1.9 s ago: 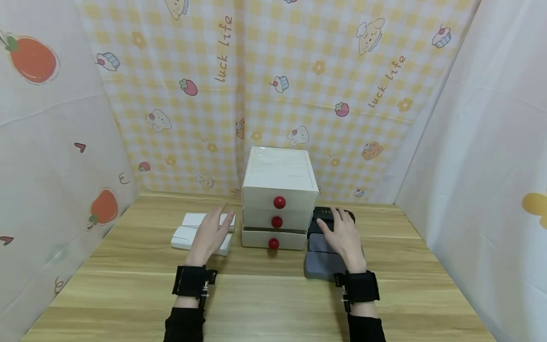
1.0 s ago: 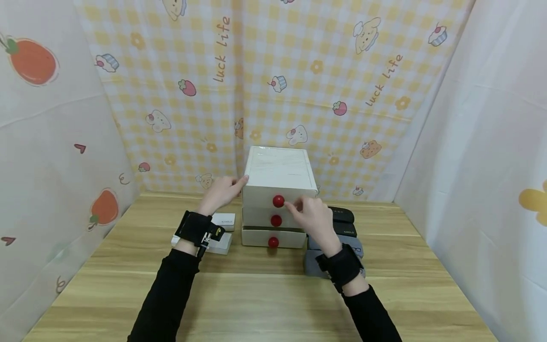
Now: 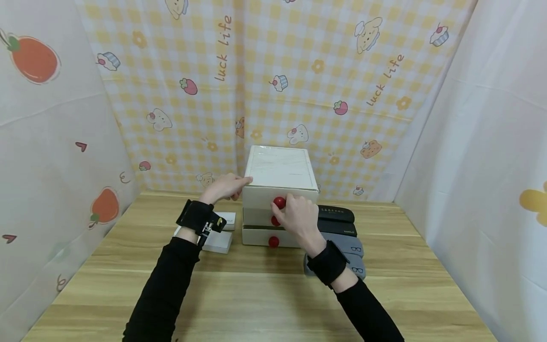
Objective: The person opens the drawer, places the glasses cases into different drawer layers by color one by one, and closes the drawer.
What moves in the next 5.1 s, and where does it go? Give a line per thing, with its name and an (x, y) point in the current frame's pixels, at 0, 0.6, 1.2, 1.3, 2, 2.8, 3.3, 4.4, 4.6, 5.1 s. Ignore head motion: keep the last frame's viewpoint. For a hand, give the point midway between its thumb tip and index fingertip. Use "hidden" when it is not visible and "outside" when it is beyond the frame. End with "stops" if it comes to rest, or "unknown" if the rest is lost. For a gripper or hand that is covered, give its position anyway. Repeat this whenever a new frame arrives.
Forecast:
cream drawer with red knob: (279, 199) (279, 210) (280, 221) (280, 224) stops
gray glasses case: (335, 264) (335, 264) (335, 264) (335, 264) (335, 264) (335, 264) (333, 265) (343, 250) (346, 240) (352, 197)
right hand: (278, 210) (279, 234) (281, 257) (281, 260) (286, 277) (321, 267) (322, 267) (332, 254) (338, 239) (348, 198)

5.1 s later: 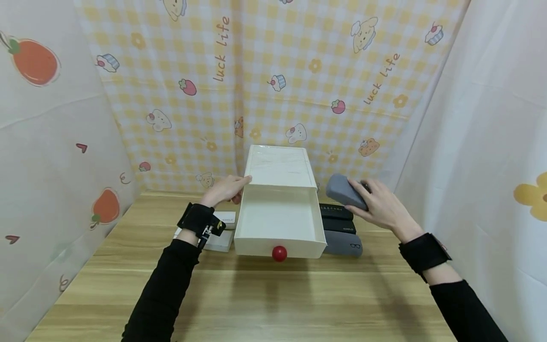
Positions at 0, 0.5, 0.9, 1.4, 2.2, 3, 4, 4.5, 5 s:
gray glasses case: (350, 194) (316, 181) (284, 200) (275, 206) (278, 201) stops
gray glasses case: (338, 243) (338, 243) (338, 243) (338, 243) (338, 243) (338, 243) (335, 243) (334, 246) (338, 230)
right hand: (346, 195) (309, 182) (273, 202) (262, 211) (268, 203) (322, 198) (320, 244) (316, 247) (324, 230)

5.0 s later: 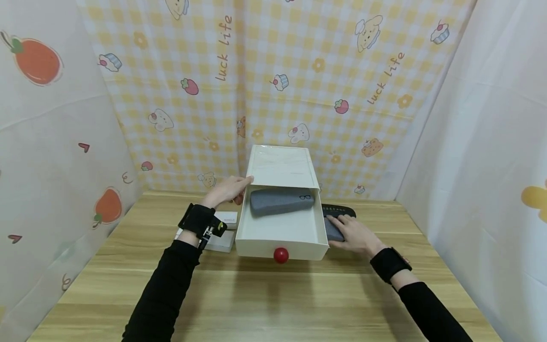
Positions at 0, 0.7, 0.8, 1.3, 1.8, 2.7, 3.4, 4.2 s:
gray glasses case: (341, 232) (354, 180) (346, 178) (295, 205) (283, 217) (280, 224) stops
right hand: (326, 231) (344, 179) (336, 178) (280, 206) (265, 218) (260, 225) (260, 224) (266, 263)

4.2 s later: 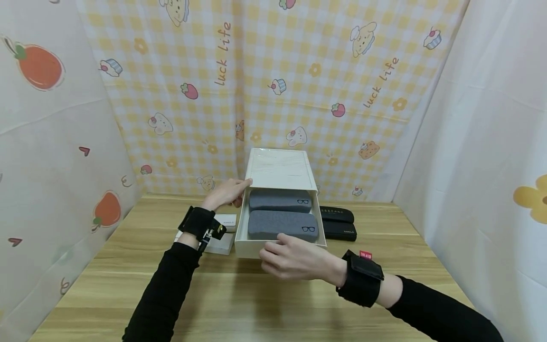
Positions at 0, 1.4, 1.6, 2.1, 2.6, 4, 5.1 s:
cream drawer with red knob: (279, 229) (280, 205) (281, 203) (280, 199) stops
cream drawer with red knob: hidden (275, 220) (275, 220) (275, 220) (275, 220) (276, 219) (277, 232)
right hand: (265, 263) (270, 215) (269, 210) (269, 201) (271, 206) (271, 220) (269, 246)

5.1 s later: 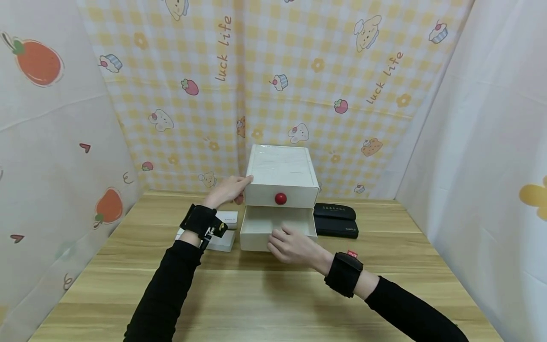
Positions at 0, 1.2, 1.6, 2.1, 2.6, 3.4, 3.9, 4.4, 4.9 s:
cream drawer with red knob: (279, 230) (278, 245) stops
right hand: (270, 244) (267, 282) (283, 246) (327, 208) (320, 223) (320, 231) (319, 232) (318, 232) (324, 233)

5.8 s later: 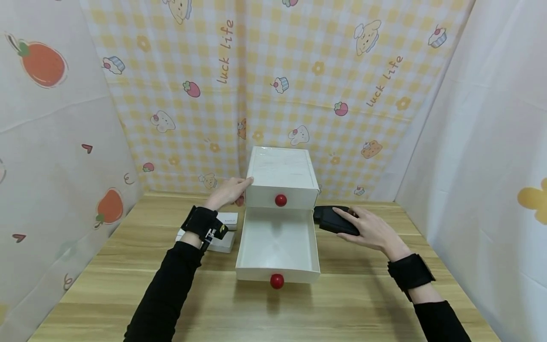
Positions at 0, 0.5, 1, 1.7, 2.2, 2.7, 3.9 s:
black rectangular glasses case: (343, 222) (315, 224) (281, 231) stops
right hand: (334, 224) (302, 227) (267, 235) (264, 235) (267, 233) (289, 227) (323, 215)

